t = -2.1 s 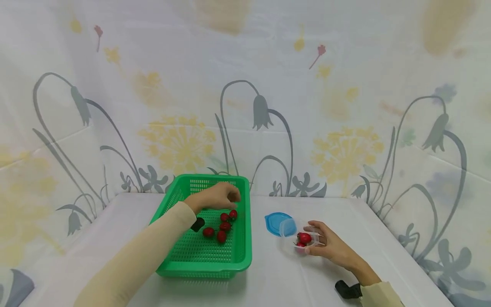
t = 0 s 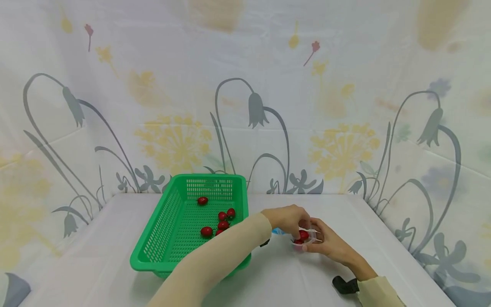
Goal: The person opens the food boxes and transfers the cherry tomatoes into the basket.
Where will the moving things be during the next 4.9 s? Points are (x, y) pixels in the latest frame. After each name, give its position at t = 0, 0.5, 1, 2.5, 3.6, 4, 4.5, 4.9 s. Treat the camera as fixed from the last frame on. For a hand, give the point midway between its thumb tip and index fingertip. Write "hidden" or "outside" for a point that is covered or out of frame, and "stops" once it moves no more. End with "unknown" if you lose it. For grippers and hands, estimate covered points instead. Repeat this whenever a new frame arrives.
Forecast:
red cherry tomato: (304, 235) (304, 235) (304, 235) (258, 203) (215, 212) (216, 216) (213, 223) (213, 220)
left hand: (305, 234) (305, 238) (304, 238) (261, 204) (219, 213) stops

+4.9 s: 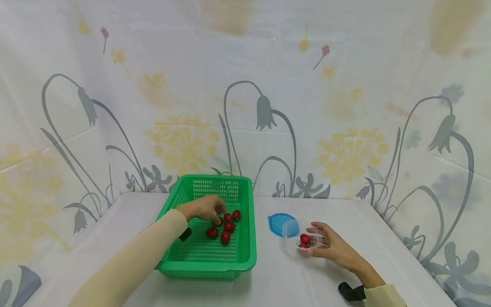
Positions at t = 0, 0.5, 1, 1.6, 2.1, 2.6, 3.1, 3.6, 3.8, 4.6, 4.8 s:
left hand: (226, 217) (242, 210) (276, 210) (302, 223) (311, 231) (312, 238) (311, 243) stops

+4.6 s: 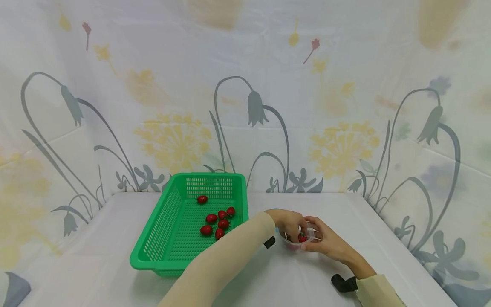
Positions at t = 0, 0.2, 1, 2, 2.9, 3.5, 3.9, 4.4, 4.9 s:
red cherry tomato: (303, 237) (303, 237) (303, 232) (245, 198) (213, 211) (205, 211) stops
left hand: (302, 241) (304, 241) (305, 234) (248, 201) (218, 212) (209, 212) (208, 211) (210, 210) (235, 203)

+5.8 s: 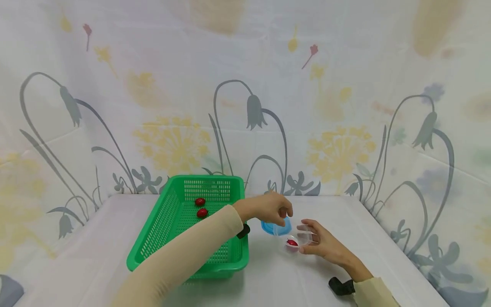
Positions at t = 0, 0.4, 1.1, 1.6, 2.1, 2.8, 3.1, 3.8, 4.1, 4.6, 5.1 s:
red cherry tomato: (292, 242) (292, 242) (292, 242) (296, 243) (297, 242) (287, 220) (271, 209) (217, 212) (208, 220) (204, 223) (201, 226)
left hand: (289, 222) (297, 232) (299, 241) (298, 243) (298, 243) (290, 222) (274, 211) (221, 213) (211, 220) stops

